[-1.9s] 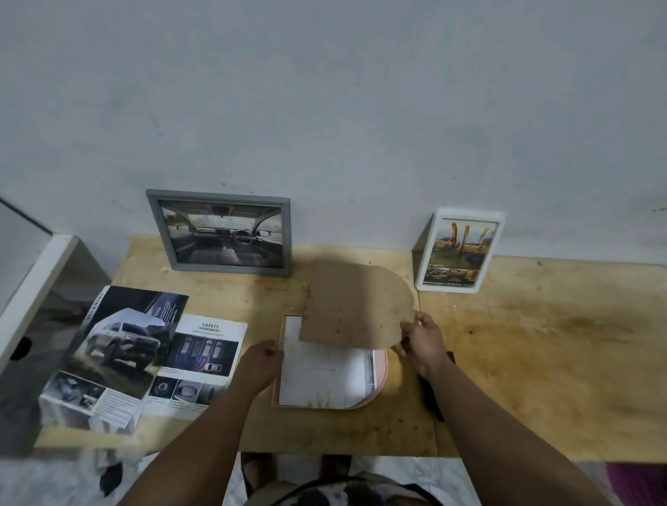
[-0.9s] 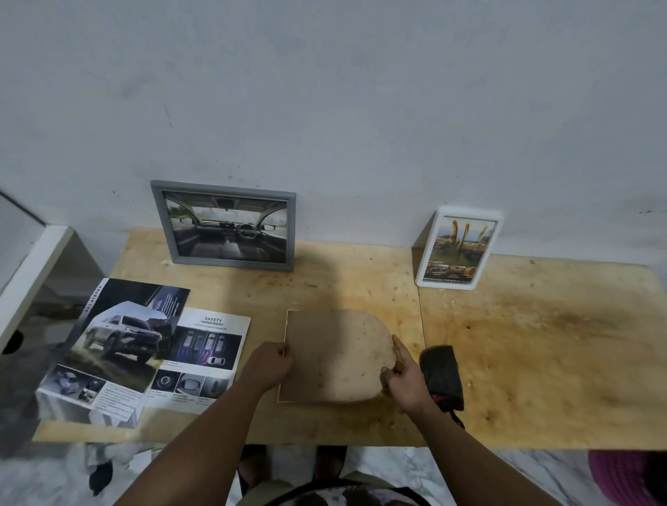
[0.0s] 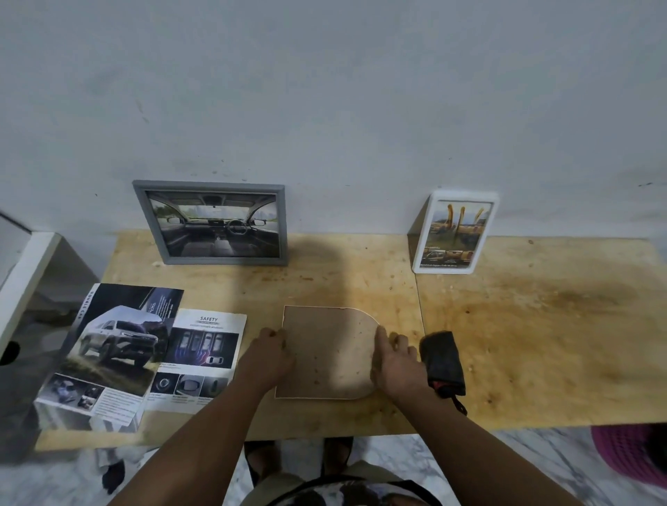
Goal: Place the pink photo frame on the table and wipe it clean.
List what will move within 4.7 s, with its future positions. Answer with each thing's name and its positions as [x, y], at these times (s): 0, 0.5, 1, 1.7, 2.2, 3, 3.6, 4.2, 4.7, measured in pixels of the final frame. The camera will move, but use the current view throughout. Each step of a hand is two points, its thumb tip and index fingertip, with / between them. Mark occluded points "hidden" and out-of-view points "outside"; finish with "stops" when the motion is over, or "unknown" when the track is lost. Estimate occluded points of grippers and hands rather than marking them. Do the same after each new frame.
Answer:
pink arched photo frame: [329, 353] [329, 353] [329, 353] [329, 353] [335, 351] [331, 290] [325, 318] [332, 329] [323, 325]
black cleaning cloth: [443, 364] [443, 364] [443, 364] [443, 364] [443, 364] [443, 364] [442, 363] [424, 352] [351, 338]
left hand: [289, 354]/[284, 346] [310, 384]/[298, 332] [309, 384]/[298, 332] [292, 381]/[287, 338] [301, 409]/[303, 354] [293, 288]/[296, 288] [285, 341]/[292, 344] [295, 361]/[292, 366] [296, 358]/[279, 329]
right hand: [374, 368]/[382, 327] [360, 373]/[361, 333] [359, 381]/[361, 334] [362, 379]/[366, 339] [384, 346]/[383, 338] [409, 248]/[393, 257] [428, 354]/[451, 355] [419, 347]/[419, 348] [355, 351]/[351, 337]

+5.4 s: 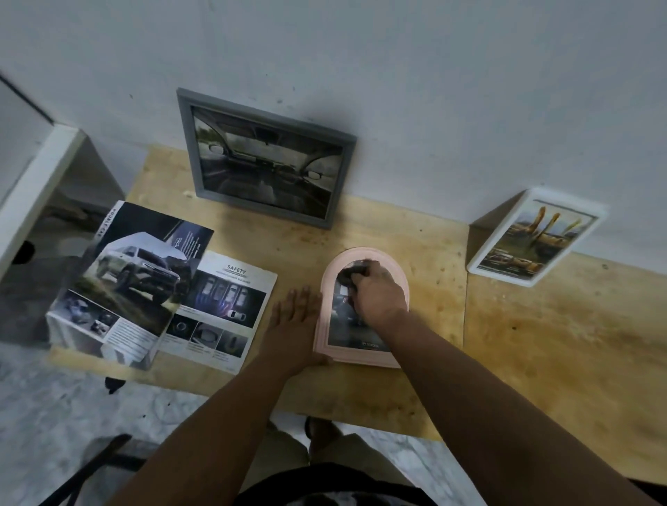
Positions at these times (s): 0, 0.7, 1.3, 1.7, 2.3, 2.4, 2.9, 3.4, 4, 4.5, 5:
black cleaning cloth: [351, 276] [356, 286] [350, 315] [370, 284] [348, 316] [345, 328] [349, 284] [358, 323] [375, 294] [390, 323] [381, 322]
right hand: [355, 290]/[356, 284] [362, 282]/[357, 279] [363, 337]/[352, 313] [381, 291]/[373, 274] [362, 334]/[347, 320] [360, 342]/[347, 330] [361, 301]/[351, 282] [371, 323]/[353, 309] [385, 304]/[383, 290] [395, 315]/[382, 313] [384, 330]/[388, 315]

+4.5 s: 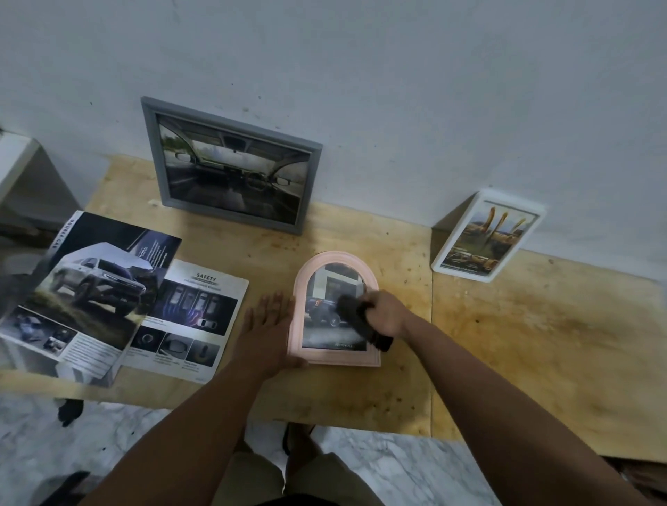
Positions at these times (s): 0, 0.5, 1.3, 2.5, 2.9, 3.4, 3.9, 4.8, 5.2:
black cleaning cloth: [361, 318] [351, 319] [354, 312] [322, 329] [329, 280] [348, 280] [312, 298] [428, 340] [435, 363]
left hand: [309, 363]/[287, 294] [308, 362]/[287, 294] [309, 362]/[286, 294] [308, 360]/[285, 293] [309, 361]/[285, 293] [308, 360]/[287, 293] [308, 360]/[284, 293] [307, 361]/[287, 295] [313, 336]/[289, 299]
right hand: [366, 313]/[354, 312] [356, 329]/[360, 315] [367, 325]/[365, 308] [327, 333]/[312, 320] [340, 298]/[332, 289] [359, 285]/[351, 269] [323, 313]/[310, 300] [438, 340]/[429, 327] [446, 353]/[464, 334]

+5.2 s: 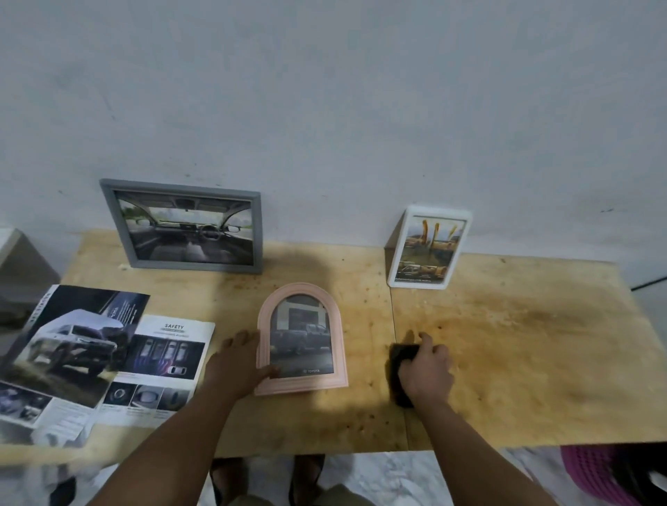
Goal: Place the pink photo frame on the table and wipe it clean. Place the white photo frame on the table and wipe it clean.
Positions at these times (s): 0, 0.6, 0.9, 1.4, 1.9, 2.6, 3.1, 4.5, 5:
pink arched photo frame: [301, 339] [304, 335] [320, 273] [324, 245] [324, 238] stops
white photo frame: [429, 248] [429, 248] [429, 248] [429, 248] [429, 248] [429, 249] [429, 264] [290, 374] [292, 375]
left hand: [278, 366]/[254, 334] [290, 319]/[277, 340] [302, 262]/[295, 276] [306, 241]/[293, 244] [311, 250]/[293, 239] [402, 262]/[389, 255] [410, 255]/[412, 252] [292, 421]/[300, 408] [273, 426]/[253, 365]
right hand: [407, 361]/[422, 340] [342, 343]/[338, 334] [352, 283]/[354, 272] [354, 262]/[361, 246] [350, 262]/[360, 241] [459, 272]/[457, 268] [462, 258]/[456, 261] [333, 372]/[336, 358] [311, 366]/[332, 340]

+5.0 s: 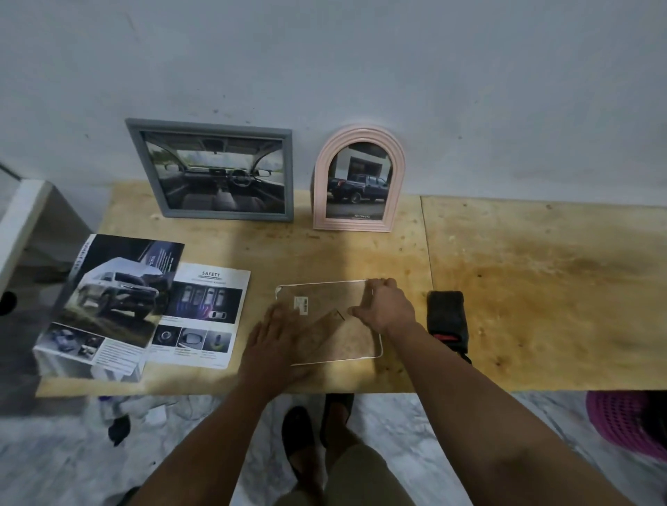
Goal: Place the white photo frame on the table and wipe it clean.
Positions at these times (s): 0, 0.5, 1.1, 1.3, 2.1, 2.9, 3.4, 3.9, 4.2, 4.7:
rectangular backing board with stand: [328, 321] [328, 320] [328, 320] [328, 320] [329, 320] [330, 321] [332, 322] [355, 320] [392, 293] [457, 256]
left hand: [315, 366]/[292, 309] [310, 362]/[279, 303] [310, 362]/[279, 302] [310, 362]/[279, 301] [312, 363]/[282, 302] [310, 363]/[285, 302] [311, 364]/[284, 303] [303, 367]/[287, 301] [301, 320]/[287, 299] [305, 305]/[292, 295]
right hand: [349, 310]/[369, 287] [349, 311]/[370, 286] [348, 298]/[368, 287] [364, 295]/[370, 297] [366, 283]/[370, 299] [357, 289]/[377, 307] [372, 298]/[374, 311] [400, 298]/[400, 307] [442, 276]/[435, 279] [508, 243]/[502, 242]

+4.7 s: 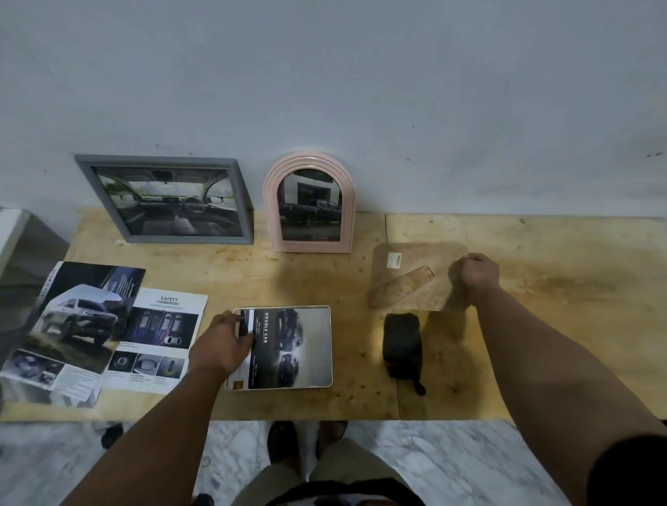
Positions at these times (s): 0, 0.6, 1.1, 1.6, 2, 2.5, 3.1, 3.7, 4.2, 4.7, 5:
Double Cab car picture: [282, 347] [282, 347] [286, 346] [291, 340] [259, 303] [103, 319] [90, 342] [84, 337] [71, 341] stops
white car safety leaflet: [156, 340] [156, 340] [156, 340] [156, 340] [156, 340] [156, 340] [141, 346] [163, 344] [181, 309] [261, 322] [277, 337]
left hand: [252, 333]/[242, 321] [253, 342]/[239, 330] [253, 365]/[233, 334] [255, 349]/[234, 332] [198, 317]/[201, 322] [27, 359]/[25, 360] [56, 374]/[41, 349] [88, 375]/[80, 338] [116, 301]/[131, 312] [219, 329]/[220, 322] [226, 336]/[227, 331]
right hand: [466, 265]/[463, 262] [356, 295]/[350, 289] [312, 339]/[325, 313] [315, 326]/[319, 307] [278, 286]/[277, 274] [129, 295]/[125, 290] [137, 318]/[148, 286] [171, 336]/[180, 307] [194, 306]/[205, 293] [271, 324]/[287, 313] [316, 329]/[318, 328]

